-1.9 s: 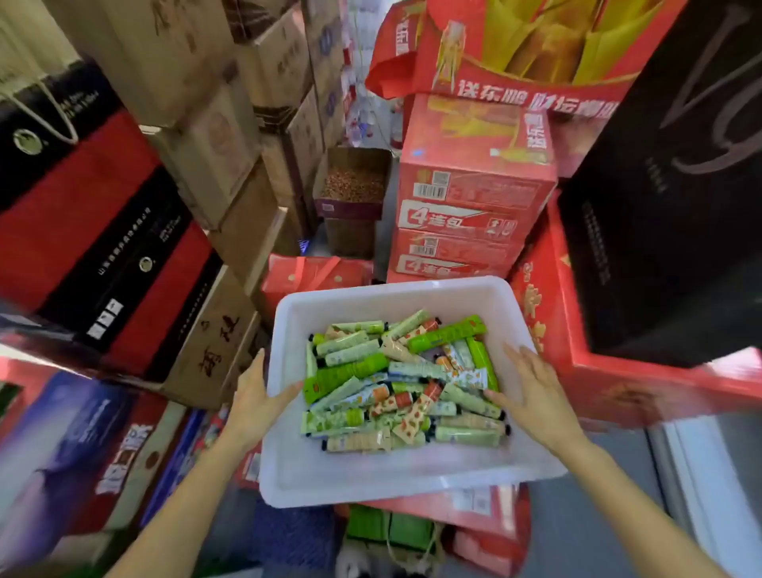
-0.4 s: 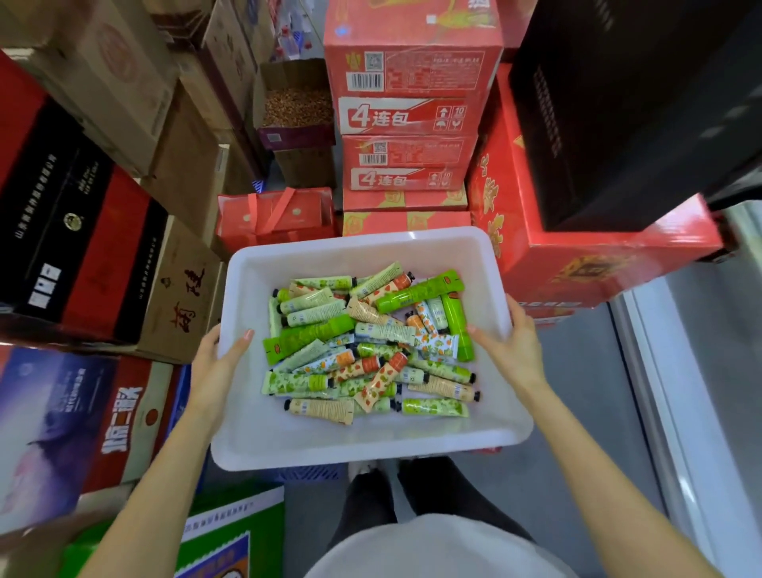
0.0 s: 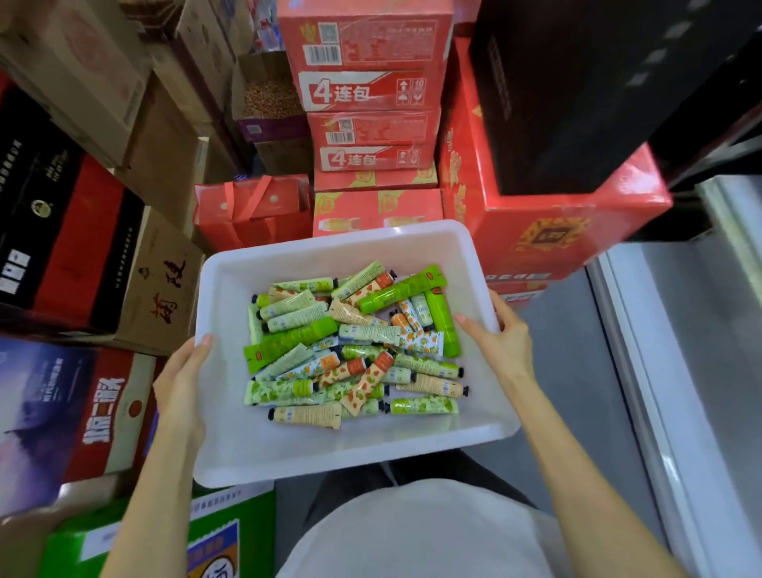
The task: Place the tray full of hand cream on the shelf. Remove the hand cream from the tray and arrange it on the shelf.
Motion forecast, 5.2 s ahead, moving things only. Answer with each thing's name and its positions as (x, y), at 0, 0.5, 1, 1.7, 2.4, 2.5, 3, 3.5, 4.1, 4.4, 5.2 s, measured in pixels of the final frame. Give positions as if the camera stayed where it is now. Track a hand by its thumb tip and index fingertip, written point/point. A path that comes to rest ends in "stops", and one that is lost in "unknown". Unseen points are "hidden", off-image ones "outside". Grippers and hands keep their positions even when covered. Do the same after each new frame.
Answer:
white plastic tray of tubes: (351, 352) (389, 424) outside outside hidden hidden hidden hidden hidden hidden hidden
left hand: (206, 339)/(200, 336) (282, 355)/(275, 339) (535, 482)/(532, 441) outside unknown
right hand: (455, 316)/(475, 289) (532, 474)/(583, 453) outside unknown

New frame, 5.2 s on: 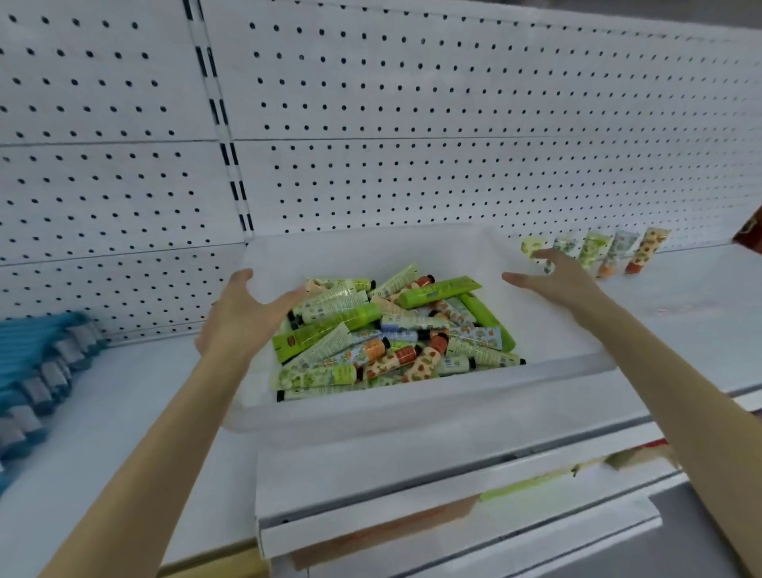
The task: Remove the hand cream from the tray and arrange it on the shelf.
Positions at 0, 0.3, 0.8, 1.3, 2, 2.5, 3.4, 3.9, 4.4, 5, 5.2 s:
white plastic tray of tubes: (407, 334) (399, 332) (393, 348) stops
large bright green tube: (438, 292) (438, 292) (438, 292) (428, 293) (440, 274) (430, 260) (397, 253) (404, 258) (407, 256) (392, 263) (393, 265)
pale green and blue tube: (411, 322) (411, 322) (411, 322) (411, 322) (411, 322) (411, 322) (409, 324) (422, 268) (417, 267) (405, 269) (406, 275)
left hand: (302, 281)/(248, 265) (298, 278)/(244, 266) (414, 254)/(405, 256) (418, 269)/(411, 278) (431, 276)/(425, 285) (418, 262)/(416, 274) (400, 269)/(400, 268) (414, 274)/(412, 272) (431, 280)/(426, 267) (414, 283)/(414, 275) (414, 288)/(415, 280)
right hand: (505, 270)/(534, 251) (516, 254)/(534, 238) (436, 274)/(435, 269) (432, 293)/(432, 283) (440, 269)/(435, 275) (445, 249)/(439, 247) (418, 322)/(438, 320) (441, 256)/(429, 258) (430, 252)/(431, 254) (467, 341)/(454, 330) (464, 342)/(459, 332)

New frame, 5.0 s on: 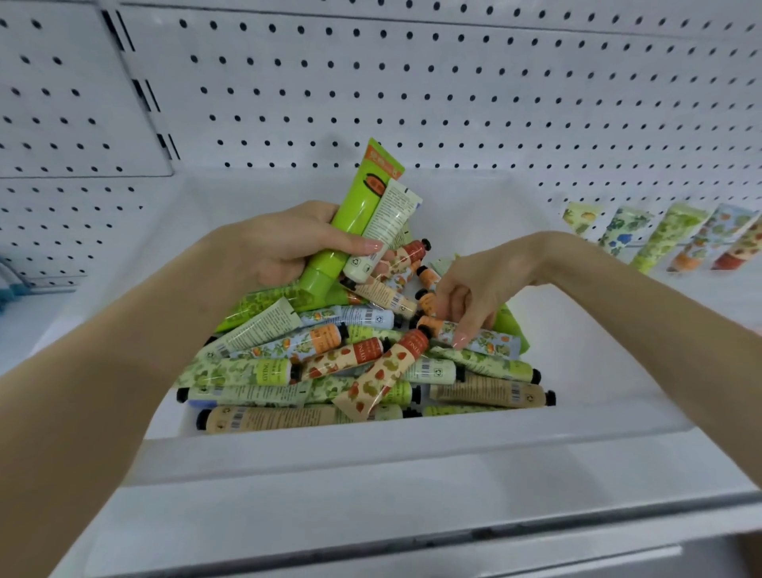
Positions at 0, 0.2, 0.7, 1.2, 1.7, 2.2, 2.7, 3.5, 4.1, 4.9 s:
large bright green tube: (351, 220) (354, 225) (357, 223) (364, 231) (371, 227) (330, 216) (324, 177) outside outside (754, 280)
pale green and blue tube: (381, 232) (383, 240) (385, 236) (394, 231) (391, 271) (355, 252) (364, 200) outside outside outside
light blue tube with orange print: (469, 337) (471, 338) (459, 295) (417, 243) (396, 227) (358, 213) (352, 167) outside outside outside
beige strawberry print tube: (381, 375) (381, 375) (381, 375) (381, 375) (381, 375) (364, 382) (403, 242) outside outside outside
left hand: (379, 254)/(390, 241) (379, 262)/(391, 249) (383, 259)/(394, 245) (396, 246)/(404, 249) (411, 254)/(409, 254) (383, 238)/(376, 239) (376, 187)/(375, 192) outside outside outside
right hand: (453, 347)/(441, 326) (449, 347)/(448, 330) (442, 304)/(433, 298) (437, 240)/(418, 228) (407, 223)/(414, 192) (399, 361)/(398, 347) (435, 257)/(423, 239) outside outside outside/(761, 244)

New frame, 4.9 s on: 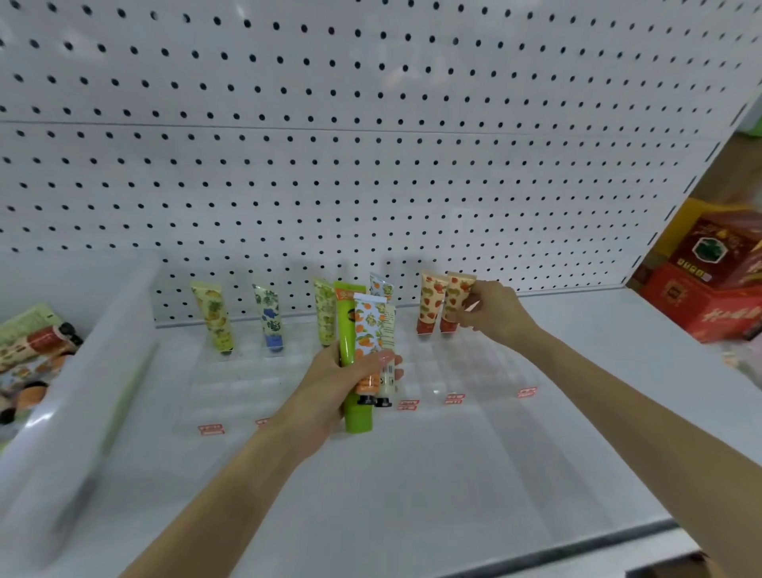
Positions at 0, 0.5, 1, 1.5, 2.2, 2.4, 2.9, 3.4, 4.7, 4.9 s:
large bright green tube: (350, 356) (348, 370) (350, 401) (314, 406) (310, 404) (311, 403) (310, 404) (309, 405) (240, 413) (208, 399)
pale green and blue tube: (387, 354) (386, 367) (390, 404) (345, 398) (341, 396) (342, 397) (341, 397) (340, 397) (297, 392) (283, 372)
light blue tube with orange print: (369, 347) (365, 359) (367, 398) (402, 334) (402, 300) (402, 300) (400, 302) (401, 306) (311, 328) (311, 328)
beige strawberry print tube: (456, 301) (436, 306) stops
left hand: (392, 355)/(387, 339) (389, 370)/(390, 350) (392, 411)/(393, 384) (348, 405)/(353, 385) (343, 406)/(347, 380) (344, 405)/(348, 379) (343, 406)/(347, 378) (343, 405)/(347, 377) (261, 400)/(288, 398) (233, 383)/(249, 384)
right hand: (450, 316)/(454, 305) (480, 306)/(484, 290) (379, 348)/(382, 339) (423, 297)/(425, 300) (412, 258)/(421, 263) (412, 258)/(419, 261) (407, 264)/(414, 267) (409, 281)/(414, 271) (286, 361)/(298, 371) (300, 361)/(297, 363)

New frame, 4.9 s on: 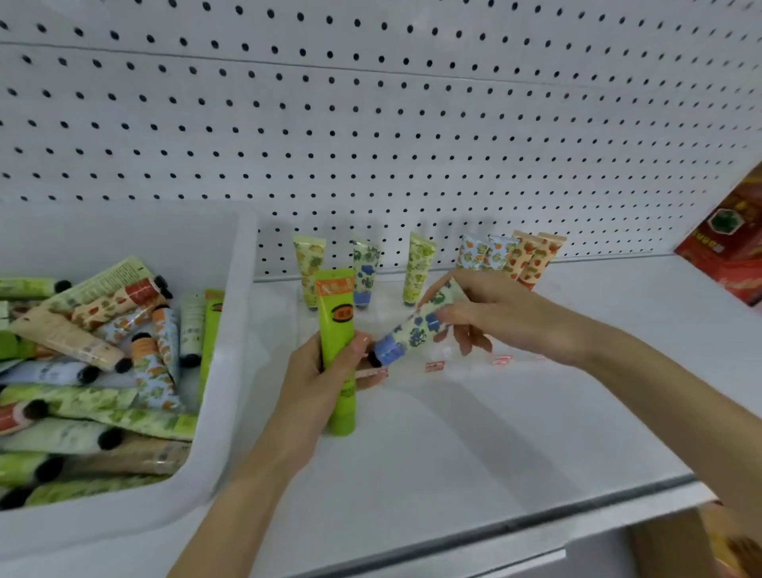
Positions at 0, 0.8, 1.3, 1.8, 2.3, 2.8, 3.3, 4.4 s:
large bright green tube: (338, 350) (320, 355) (319, 359) (319, 358) (318, 361) (318, 361) (369, 370) (604, 234)
pale green and blue tube: (417, 325) (398, 261) (391, 273) stops
left hand: (363, 335)/(372, 337) (337, 338)/(349, 346) (338, 339)/(350, 347) (338, 339)/(350, 347) (338, 340)/(352, 347) (337, 343)/(351, 348) (400, 355)/(410, 364) (566, 351)/(530, 325)
right hand: (434, 314)/(428, 317) (397, 234)/(411, 233) (390, 249)/(400, 245) (390, 253)/(396, 236) (391, 250)/(397, 234) (391, 253)/(400, 235) (411, 277)/(408, 282) (641, 206)/(646, 215)

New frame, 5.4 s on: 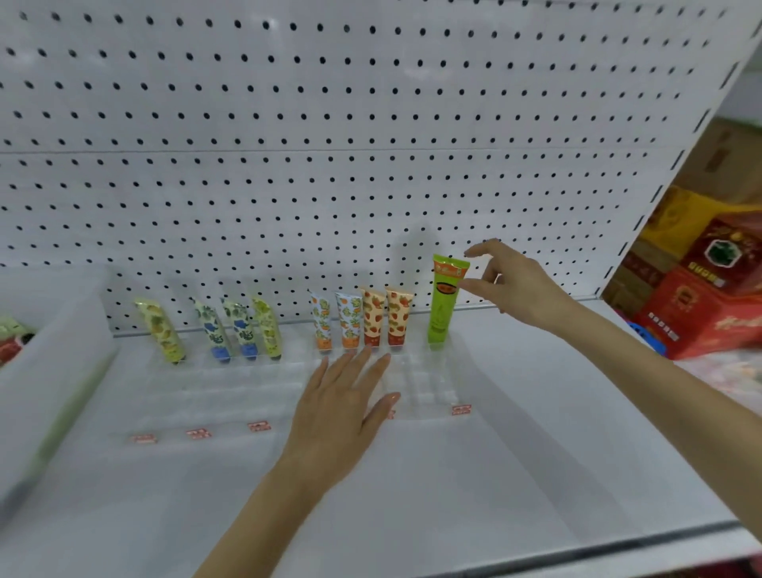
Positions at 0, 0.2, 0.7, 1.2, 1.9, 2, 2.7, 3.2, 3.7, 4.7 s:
left hand: (397, 391)/(387, 355) (351, 368)/(343, 337) outside outside outside outside outside outside outside outside
right hand: (457, 277)/(464, 254) (422, 253)/(428, 221) outside outside outside/(13, 343) outside/(13, 348) outside outside outside outside

